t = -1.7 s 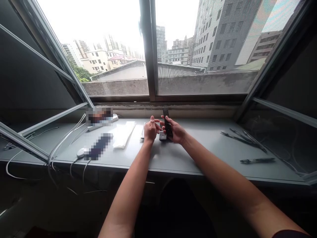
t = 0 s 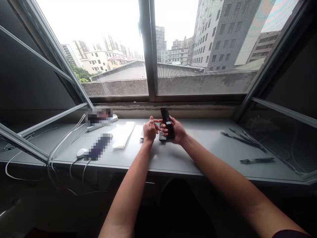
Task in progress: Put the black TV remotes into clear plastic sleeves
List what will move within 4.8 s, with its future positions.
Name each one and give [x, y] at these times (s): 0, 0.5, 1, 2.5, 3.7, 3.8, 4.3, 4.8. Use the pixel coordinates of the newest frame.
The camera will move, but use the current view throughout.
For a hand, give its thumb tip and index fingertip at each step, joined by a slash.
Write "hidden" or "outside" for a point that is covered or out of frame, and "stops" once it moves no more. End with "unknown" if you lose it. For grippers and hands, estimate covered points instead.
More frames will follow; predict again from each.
black TV remote: [168, 124] [162, 123] [162, 122] [163, 126] [160, 125] [161, 122] [164, 123] [165, 122]
right hand: [168, 116]/[162, 119] [163, 122]/[162, 118] [161, 125]/[162, 119] [165, 121]/[160, 122] [159, 126]/[160, 123] [159, 125]/[159, 121] [166, 118]/[162, 122] [164, 118]/[163, 121]

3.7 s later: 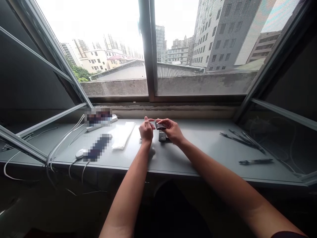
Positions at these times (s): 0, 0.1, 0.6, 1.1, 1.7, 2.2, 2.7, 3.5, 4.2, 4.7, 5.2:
black TV remote: [160, 126] [161, 123] [164, 124] [164, 123] [167, 122] [163, 127] [157, 129] [160, 128] [155, 132] stops
left hand: [146, 117]/[155, 122] [146, 118]/[155, 122] [146, 118]/[156, 123] [146, 118]/[156, 122] [147, 118]/[157, 122] [149, 118]/[157, 122] [147, 118]/[156, 122] [159, 120]/[155, 116] [149, 122]/[152, 120] [146, 128]/[149, 125] [146, 128]/[149, 126]
right hand: [158, 127]/[159, 124] [158, 126]/[159, 122] [166, 119]/[162, 123] [163, 119]/[163, 122] [165, 119]/[164, 118] [163, 124]/[161, 123] [158, 129]/[158, 124] [159, 125]/[158, 120] [158, 136]/[152, 130] [154, 138]/[149, 136] [154, 143]/[151, 138]

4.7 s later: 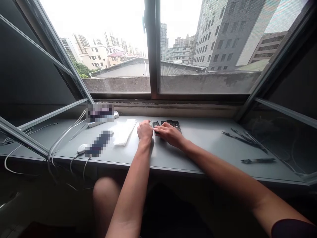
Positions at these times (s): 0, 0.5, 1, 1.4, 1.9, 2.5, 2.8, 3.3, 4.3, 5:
black TV remote: hidden hidden hidden [149, 124] [157, 120] [155, 123] [159, 123] [161, 129] [160, 132] [162, 134]
clear plastic sleeve: hidden hidden hidden [149, 124] [157, 120] [155, 123] [159, 123] [160, 127] [160, 131] [159, 128]
left hand: [148, 125]/[151, 122] [148, 125]/[150, 124] [150, 125]/[151, 124] [150, 128]/[149, 121] [160, 119]/[154, 111] [155, 115]/[145, 111] [161, 117]/[153, 111] [155, 113]/[158, 116] [151, 114]/[155, 116] [155, 115]/[159, 118]
right hand: [156, 135]/[151, 133] [156, 141]/[153, 135] [156, 140]/[154, 134] [157, 138]/[155, 131] [162, 125]/[161, 119] [162, 127]/[163, 137] [167, 120]/[163, 126] [158, 131]/[160, 133] [156, 137]/[158, 137] [157, 132]/[159, 134]

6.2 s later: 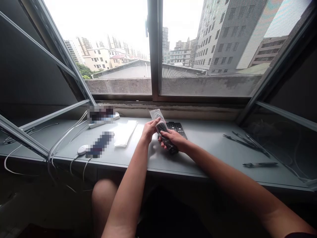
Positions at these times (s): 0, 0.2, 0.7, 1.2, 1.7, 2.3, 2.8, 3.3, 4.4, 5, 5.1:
black TV remote: [166, 138] [167, 139] [172, 140] [171, 138] [170, 146] [170, 151] [170, 145] [174, 134] [170, 129] stops
clear plastic sleeve: [160, 124] [160, 124] [146, 122] [152, 124] [153, 130] [153, 133] [154, 125] [149, 129] [127, 133] stops
left hand: [161, 119]/[163, 122] [162, 120]/[163, 122] [142, 118]/[142, 117] [152, 117]/[153, 118] [151, 118]/[152, 120] [149, 117]/[152, 119] [153, 123]/[146, 119] [146, 125]/[142, 118] [163, 110]/[166, 114] [158, 118]/[162, 122] [159, 118]/[162, 122]
right hand: [160, 132]/[161, 134] [160, 133]/[161, 134] [160, 135]/[162, 137] [162, 131]/[159, 132] [161, 146]/[155, 147] [164, 155]/[156, 155] [162, 144]/[155, 145] [169, 123]/[163, 127] [171, 122]/[163, 126] [172, 122]/[165, 124] [173, 122]/[166, 124]

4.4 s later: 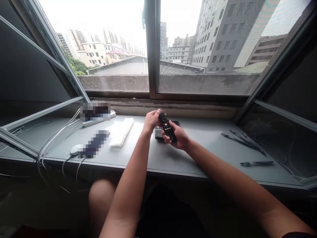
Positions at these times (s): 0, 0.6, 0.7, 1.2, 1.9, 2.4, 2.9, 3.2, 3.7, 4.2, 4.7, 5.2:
black TV remote: [167, 128] [167, 125] [168, 126] [166, 125] [168, 124] [167, 125] [167, 125] [167, 124] [166, 124] [165, 121] [158, 125] [150, 127]
left hand: [161, 108]/[164, 113] [156, 116]/[159, 121] [156, 116]/[160, 120] [156, 117]/[160, 122] [156, 116]/[160, 122] [156, 116]/[160, 121] [156, 116]/[159, 121] [156, 116]/[159, 121] [154, 115]/[158, 121] [155, 115]/[159, 120] [156, 114]/[155, 114] [151, 118]/[148, 117]
right hand: [169, 121]/[161, 125] [170, 121]/[163, 123] [171, 121]/[163, 122] [170, 121]/[165, 122] [170, 120]/[164, 121] [168, 123]/[163, 121] [171, 121]/[165, 121] [170, 121]/[166, 122] [164, 127]/[165, 122] [164, 126]/[163, 122] [160, 129]/[161, 121] [164, 126]/[162, 125]

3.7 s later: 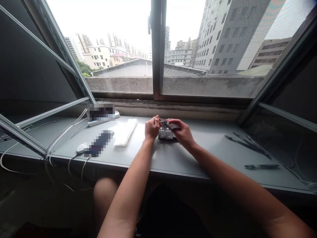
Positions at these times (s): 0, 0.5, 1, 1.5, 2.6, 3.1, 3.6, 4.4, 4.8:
black TV remote: [170, 125] [169, 121] [161, 125] [153, 128] [156, 126] [156, 126] hidden hidden [154, 132]
left hand: [158, 116]/[162, 122] [159, 116]/[162, 121] [159, 115]/[159, 115] [154, 119]/[151, 118] [164, 127]/[164, 127] [163, 127]/[163, 128] [163, 127]/[163, 128] [162, 127]/[163, 128] [153, 120]/[153, 120]
right hand: [168, 128]/[169, 123] [168, 127]/[166, 123] [164, 130]/[165, 122] [167, 127]/[165, 126] [164, 142]/[165, 128] [163, 143]/[164, 128] [162, 142]/[164, 128] [162, 142]/[164, 128] [163, 138]/[165, 126]

